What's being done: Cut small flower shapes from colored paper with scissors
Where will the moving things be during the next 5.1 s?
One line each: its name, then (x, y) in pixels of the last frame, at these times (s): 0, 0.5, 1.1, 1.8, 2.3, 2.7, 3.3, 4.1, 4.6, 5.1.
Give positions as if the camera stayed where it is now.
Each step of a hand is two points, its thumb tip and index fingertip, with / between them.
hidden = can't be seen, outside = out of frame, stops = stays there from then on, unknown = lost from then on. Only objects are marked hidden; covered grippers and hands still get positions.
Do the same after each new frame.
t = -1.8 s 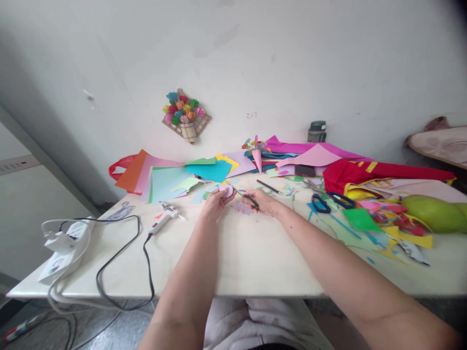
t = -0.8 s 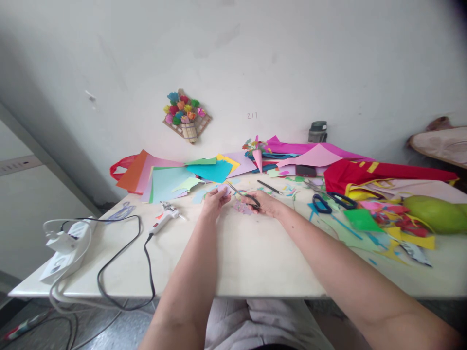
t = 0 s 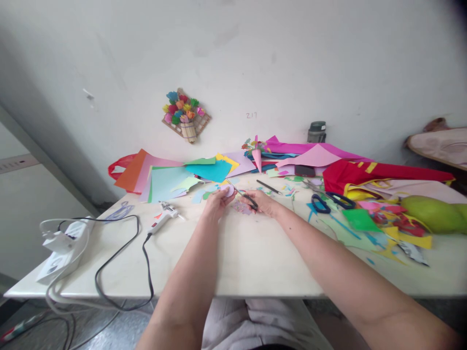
left hand: (230, 188)/(229, 186) (229, 188)/(229, 186) (229, 188)/(227, 186) (236, 193)/(232, 192) (234, 190)/(231, 192) (234, 193)/(229, 196) (235, 196)/(230, 197) (235, 195)/(229, 197) stops

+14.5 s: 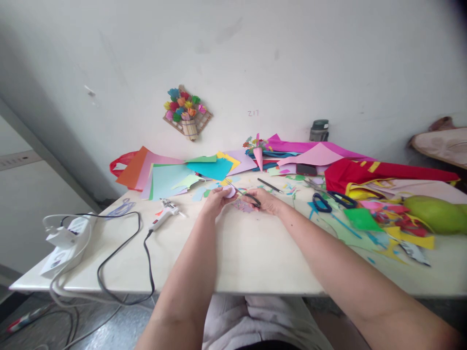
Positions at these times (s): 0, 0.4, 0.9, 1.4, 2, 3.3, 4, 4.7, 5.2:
black-handled scissors: (246, 195) (246, 195) (246, 195) (246, 196) (245, 195) (245, 197) (244, 196) (246, 198) (256, 185)
small lilac paper piece: (229, 192) (229, 191) (227, 190) (228, 191) (227, 190) (230, 195) (227, 193) (220, 184) (234, 188)
left hand: (233, 189)/(233, 189) (233, 189)/(232, 189) (231, 187)/(230, 188) (231, 188)/(231, 187) (230, 188)/(230, 188) (233, 191)/(232, 191) (229, 190)/(230, 191) (222, 183)/(217, 190) (231, 186)/(227, 194)
right hand: (239, 199)/(247, 203) (238, 199)/(246, 203) (239, 200)/(243, 202) (238, 199)/(245, 202) (237, 199)/(245, 203) (240, 199)/(246, 204) (240, 200)/(247, 205) (244, 198)/(246, 206) (257, 182)/(254, 192)

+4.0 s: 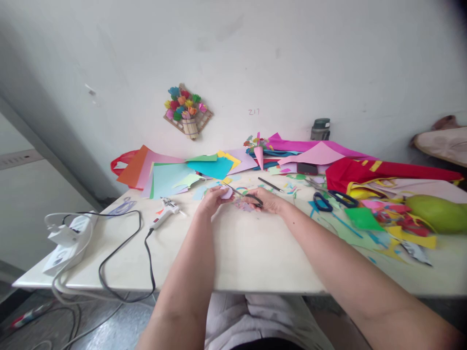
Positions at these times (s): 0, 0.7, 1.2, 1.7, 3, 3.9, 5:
black-handled scissors: (244, 195) (247, 197) (256, 185) (256, 185) (253, 189) (257, 186) (258, 183)
small lilac paper piece: (227, 193) (220, 183) (234, 187) hidden (240, 192) (240, 192) hidden
small light blue paper piece: (198, 193) (198, 193) (198, 193) (198, 193) (198, 193) (190, 193) (254, 187)
left hand: (229, 189)/(230, 190) (222, 182)/(217, 189) (231, 185)/(227, 193) (241, 190)/(239, 192) (207, 195)/(201, 197) (204, 197)/(200, 197) (251, 191)/(241, 191)
right hand: (240, 199)/(247, 204) (244, 197)/(246, 205) (257, 181)/(254, 191) (253, 182)/(252, 190) (244, 192)/(249, 194) (246, 188)/(252, 191) (246, 185)/(254, 181)

